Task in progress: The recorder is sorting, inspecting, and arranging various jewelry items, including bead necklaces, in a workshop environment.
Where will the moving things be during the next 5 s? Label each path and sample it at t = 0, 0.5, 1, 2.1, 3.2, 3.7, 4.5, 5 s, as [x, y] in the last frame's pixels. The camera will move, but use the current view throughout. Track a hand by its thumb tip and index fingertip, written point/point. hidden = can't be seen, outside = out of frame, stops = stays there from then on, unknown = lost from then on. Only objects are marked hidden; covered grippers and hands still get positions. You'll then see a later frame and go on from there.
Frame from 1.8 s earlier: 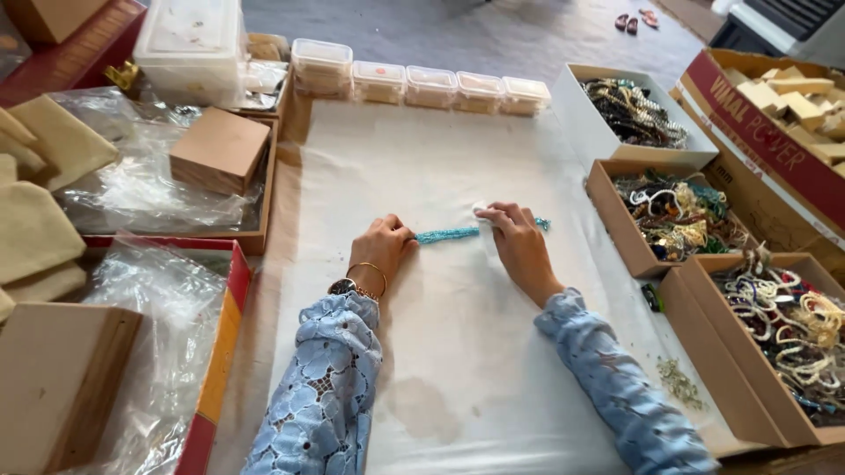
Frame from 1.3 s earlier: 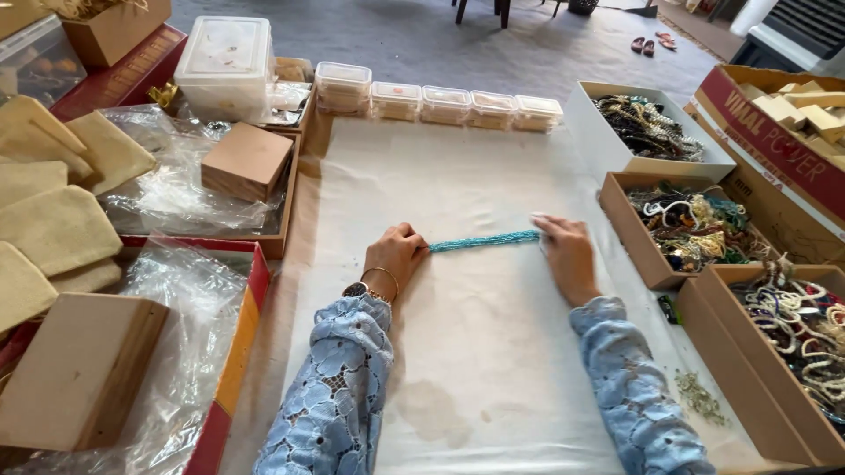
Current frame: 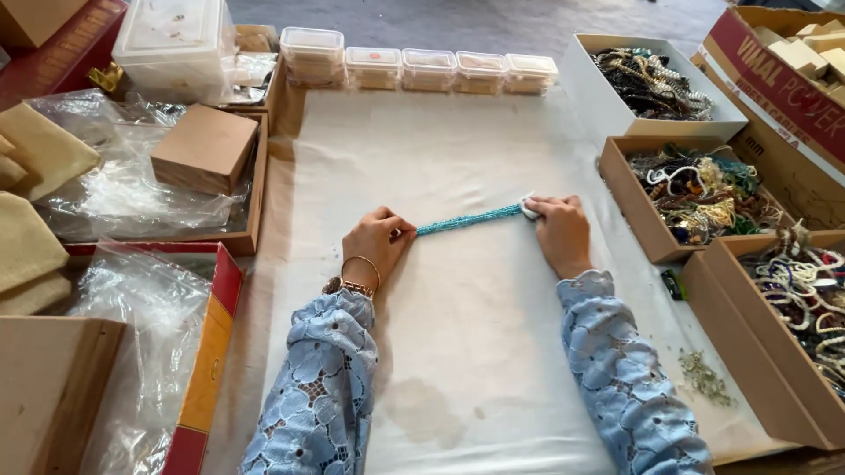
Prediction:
turquoise bead necklace: [475, 219] [471, 220] [502, 219] [503, 222] [482, 226] [507, 222] [480, 228] [482, 227]
white cloth: [528, 206] [509, 214] [449, 232] [447, 225] [528, 214] [455, 233] [498, 218] [537, 215]
right hand: [542, 216]/[526, 204] [525, 227]/[503, 208] [469, 240]/[445, 222] [455, 237]/[444, 219] [528, 232]/[513, 213] [469, 242]/[450, 228] [514, 233]/[491, 217] [535, 223]/[530, 209]

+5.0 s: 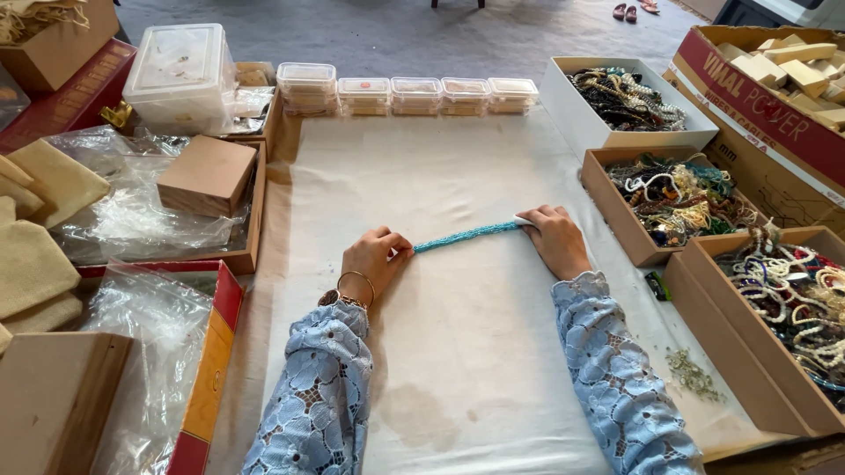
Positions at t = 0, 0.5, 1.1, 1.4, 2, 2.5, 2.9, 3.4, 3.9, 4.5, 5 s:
turquoise bead necklace: [471, 234] [470, 237] [474, 238] [490, 235] [492, 233] [478, 237] [450, 244] [490, 232] [474, 239] stops
white cloth: [524, 220] [524, 224] [506, 214] [430, 243] [433, 233] [504, 222] [462, 237] [430, 246] [531, 226] [547, 227] [543, 223]
left hand: [410, 251]/[407, 252] [410, 249]/[409, 246] [416, 252]/[409, 251] [412, 250]/[411, 251] [411, 252]/[410, 227] [410, 251]/[413, 242] [410, 254]/[407, 254] [408, 251]/[406, 250] [409, 252]/[407, 254] [408, 250]/[406, 251] [408, 249]/[410, 246]
right hand: [523, 228]/[517, 215] [525, 233]/[525, 218] [504, 224]/[507, 206] [443, 259]/[425, 240] [447, 255]/[425, 231] [511, 229]/[496, 213] [479, 248]/[456, 234] [447, 260]/[422, 239] [528, 234]/[526, 225] [542, 232]/[541, 224] [539, 234]/[539, 218]

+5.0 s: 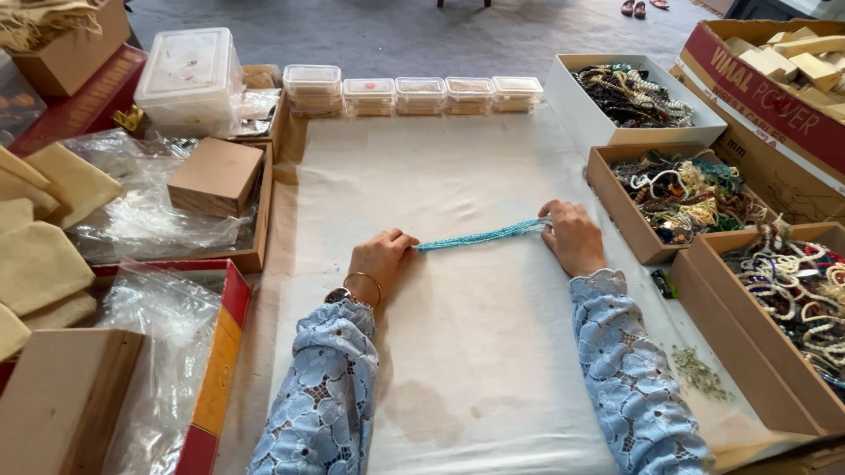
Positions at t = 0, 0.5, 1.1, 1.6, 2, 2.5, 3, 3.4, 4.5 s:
white cloth: [547, 222] [535, 210] [524, 221] [440, 242] [503, 218] [521, 224] [438, 238] [544, 217] [443, 236]
right hand: [542, 232]/[543, 217] [539, 218]/[535, 203] [533, 230]/[523, 223] [453, 259]/[436, 245] [512, 227]/[499, 215] [531, 228]/[519, 218] [446, 258]/[427, 243] [540, 220]/[533, 210] [447, 261]/[430, 244]

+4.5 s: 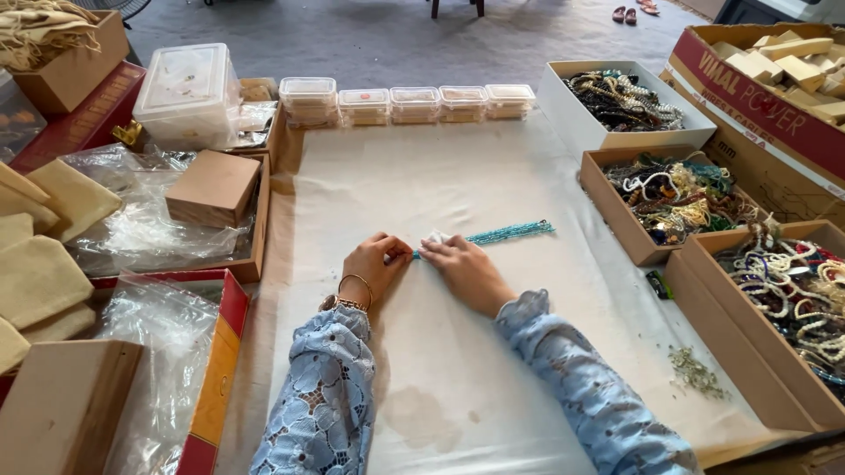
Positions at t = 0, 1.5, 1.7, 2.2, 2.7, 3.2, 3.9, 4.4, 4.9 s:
turquoise bead necklace: [486, 237] [501, 236] [502, 236] [505, 235] [490, 244] [495, 243] stops
white cloth: [434, 241] [578, 239] stops
left hand: [410, 256]/[408, 254] [415, 258]/[409, 255] [411, 255]/[405, 250] [415, 253]/[407, 250] [416, 248]/[418, 241] [430, 254]/[428, 230] [438, 257]/[435, 252] [429, 252]/[425, 252] [418, 234]/[434, 236]
right hand: [441, 266]/[423, 250] [451, 255]/[454, 249] [453, 253]/[456, 247] [456, 250]/[458, 242] [433, 254]/[430, 232] [440, 247]/[439, 241] [444, 242]/[440, 235] [437, 251]/[435, 243] [446, 240]/[444, 239]

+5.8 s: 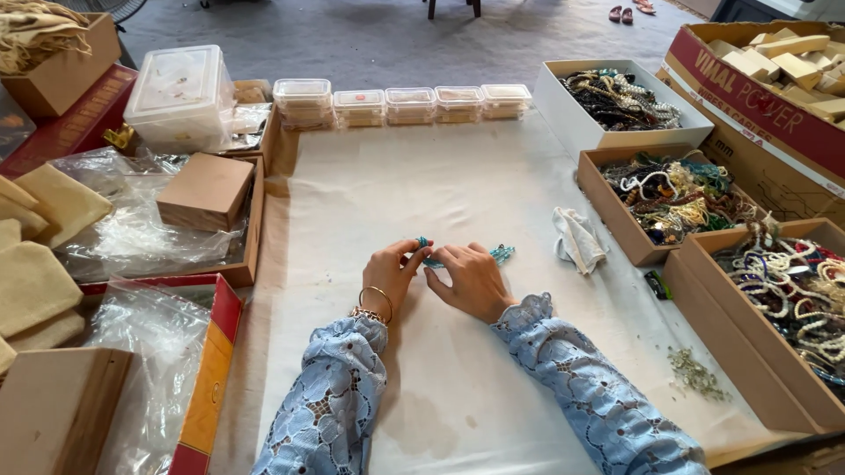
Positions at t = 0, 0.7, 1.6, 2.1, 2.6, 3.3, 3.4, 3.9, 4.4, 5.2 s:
turquoise bead necklace: [433, 256] [441, 251] [424, 242] [416, 235] [421, 235] [423, 237] [424, 236] [428, 244] [430, 247] [437, 249]
left hand: [428, 249]/[428, 242] [433, 257]/[430, 255] [414, 235]/[432, 242] [414, 236]/[423, 229] [423, 238]/[431, 238] [422, 237]/[431, 239] [425, 238]/[431, 239] [430, 248]/[431, 250] [436, 251]/[434, 262] [432, 247]/[444, 253]
right hand: [428, 270]/[432, 255] [440, 250]/[438, 244] [442, 246]/[437, 240] [434, 263]/[429, 250] [434, 266]/[432, 248] [433, 268]/[420, 254] [436, 262]/[420, 247] [436, 250]/[429, 241] [439, 248]/[427, 231] [451, 241]/[441, 237]

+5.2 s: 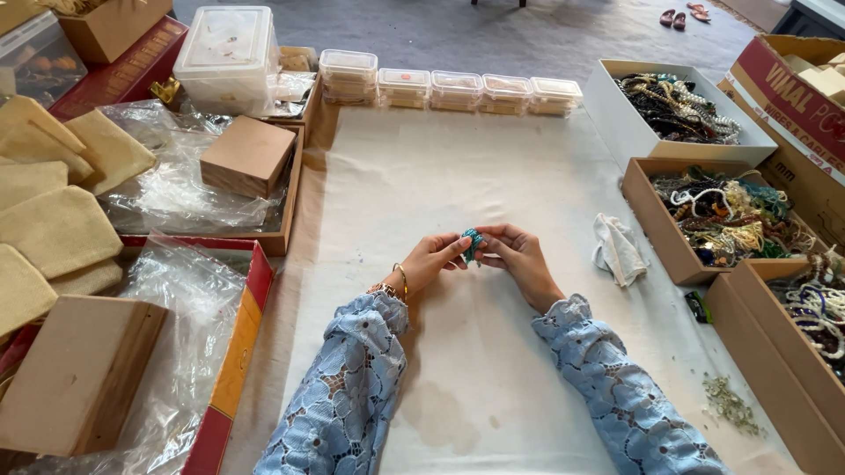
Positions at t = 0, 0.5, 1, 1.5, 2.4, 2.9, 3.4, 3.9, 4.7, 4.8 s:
turquoise bead necklace: [471, 243] [476, 238] [483, 239] [482, 242] [478, 242] [485, 241] [481, 241] [489, 243] stops
left hand: [466, 240]/[475, 247] [475, 249]/[475, 241] [477, 250]/[479, 243] [485, 257]/[482, 248] [486, 257]/[478, 232] [482, 250]/[481, 243] [484, 257]/[479, 250] stops
right hand: [488, 236]/[478, 231] [493, 242]/[477, 225] [497, 226]/[471, 220] [490, 229]/[469, 228] [490, 227]/[467, 234] [502, 220]/[465, 226] [489, 225]/[463, 235] stops

